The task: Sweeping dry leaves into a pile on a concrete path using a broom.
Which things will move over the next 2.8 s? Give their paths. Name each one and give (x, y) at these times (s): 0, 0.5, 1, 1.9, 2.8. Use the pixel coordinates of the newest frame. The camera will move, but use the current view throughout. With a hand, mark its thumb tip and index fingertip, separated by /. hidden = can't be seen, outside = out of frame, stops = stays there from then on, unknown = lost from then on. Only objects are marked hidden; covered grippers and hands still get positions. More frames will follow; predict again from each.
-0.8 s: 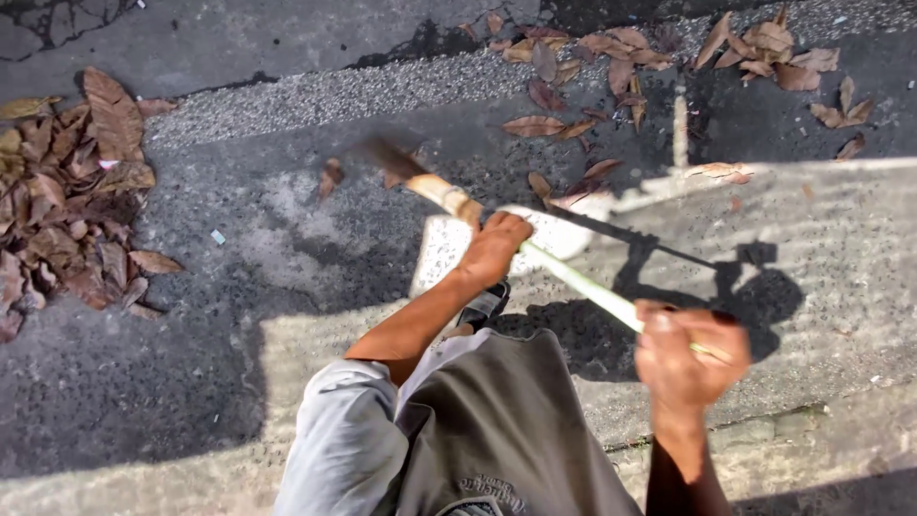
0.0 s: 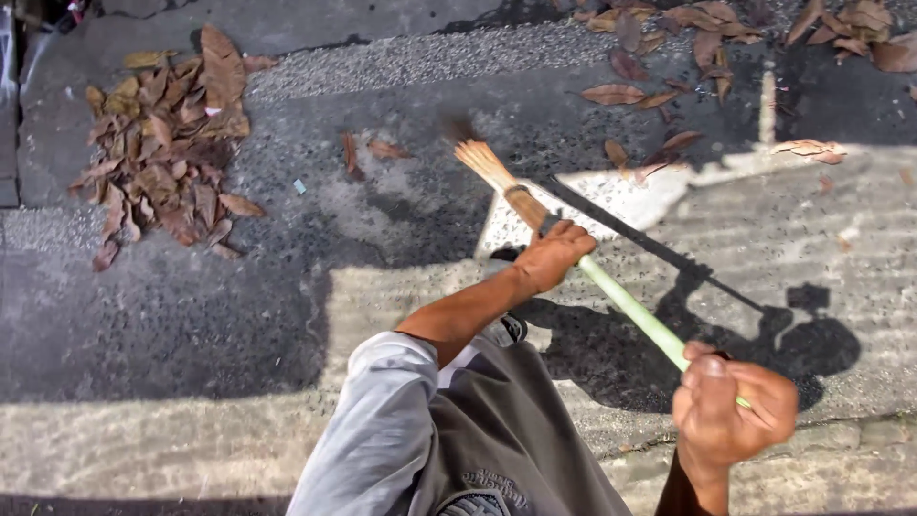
stick broom with pale green handle: (585, 262) (463, 255) (379, 257) (404, 227) (388, 261)
left hand: (564, 261)/(589, 252) (454, 255)/(478, 245) (388, 262)/(407, 252) (421, 222)/(435, 218) (395, 261)/(410, 251)
right hand: (711, 362)/(719, 368) (543, 330)/(551, 328) (437, 293)/(444, 290) (479, 301)/(480, 304) (457, 299)/(459, 296)

